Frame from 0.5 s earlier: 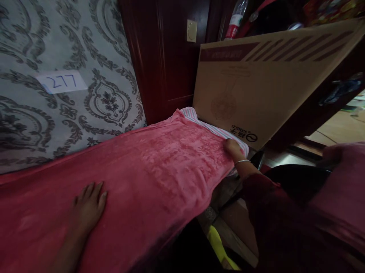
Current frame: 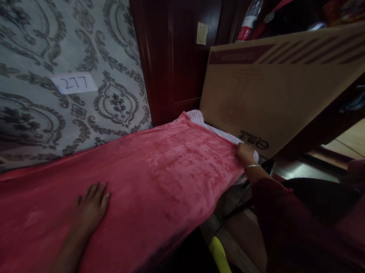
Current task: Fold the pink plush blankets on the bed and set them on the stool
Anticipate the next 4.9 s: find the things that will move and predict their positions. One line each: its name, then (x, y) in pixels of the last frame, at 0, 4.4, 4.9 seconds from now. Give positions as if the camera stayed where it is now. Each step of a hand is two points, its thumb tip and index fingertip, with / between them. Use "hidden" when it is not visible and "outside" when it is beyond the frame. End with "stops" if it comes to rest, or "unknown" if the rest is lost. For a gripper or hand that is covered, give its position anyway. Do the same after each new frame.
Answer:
pink plush blanket: (128, 186) (132, 199) (132, 199)
left hand: (105, 194)/(103, 184) (112, 204)/(110, 196) (37, 252)/(26, 242)

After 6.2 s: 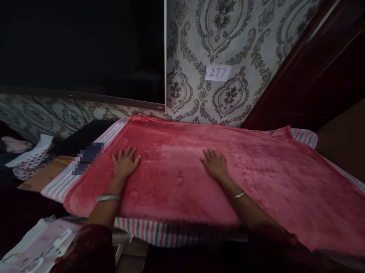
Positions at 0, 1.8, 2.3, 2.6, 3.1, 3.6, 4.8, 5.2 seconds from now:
left hand: (139, 155)/(136, 148) (141, 138)/(138, 135) unknown
right hand: (202, 158)/(203, 151) (210, 142)/(208, 135) (252, 141)/(252, 137) unknown

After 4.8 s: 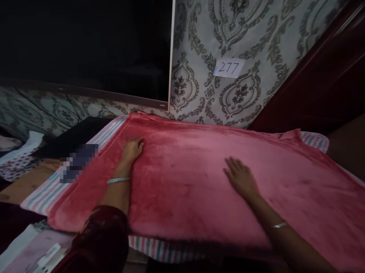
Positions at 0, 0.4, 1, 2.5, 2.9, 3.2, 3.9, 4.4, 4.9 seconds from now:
left hand: (142, 143)/(143, 139) (141, 140)/(141, 136) (181, 156)/(182, 150) (176, 154)/(178, 150) (171, 149)/(173, 149) (170, 149)/(171, 148) (169, 147)/(171, 149) (168, 142)/(171, 145) (169, 140)/(172, 143)
right hand: (227, 170)/(226, 160) (263, 177)/(261, 169) (204, 175)/(202, 170) unknown

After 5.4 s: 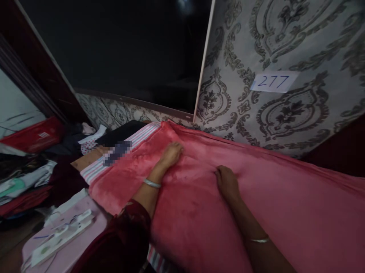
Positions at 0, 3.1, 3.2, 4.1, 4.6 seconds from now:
pink plush blanket: (242, 201) (251, 212) (245, 211) (227, 196) (226, 197)
left hand: (179, 149)/(181, 151) (167, 142)/(169, 145) unknown
right hand: (217, 171)/(214, 173) (214, 166)/(210, 166) (213, 166)/(210, 165) (279, 191)/(279, 185) (269, 192)/(267, 186)

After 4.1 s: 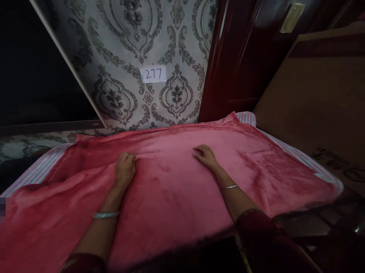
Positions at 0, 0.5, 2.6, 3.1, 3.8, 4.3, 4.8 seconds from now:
pink plush blanket: (168, 178) (168, 180) (175, 176) (175, 177) (178, 175) (181, 175) (181, 181)
left hand: (135, 158)/(136, 161) (131, 157)/(132, 160) (49, 179)/(43, 184) (40, 184)/(42, 183) (34, 194)/(36, 191) (47, 191)/(58, 181) (37, 193)/(50, 184)
right hand: (191, 153)/(191, 149) (189, 157)/(187, 154) (196, 156)/(198, 159) (195, 156)/(199, 157) (196, 156)/(199, 157) (195, 155)/(198, 157) (199, 157)/(199, 157)

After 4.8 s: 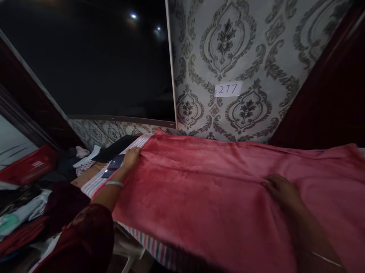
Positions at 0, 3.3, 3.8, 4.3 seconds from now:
pink plush blanket: (231, 196) (238, 189) (237, 192) (240, 195)
left hand: (138, 154)/(142, 152) (146, 153)/(144, 151) (127, 177)/(123, 181) (122, 183)/(119, 184)

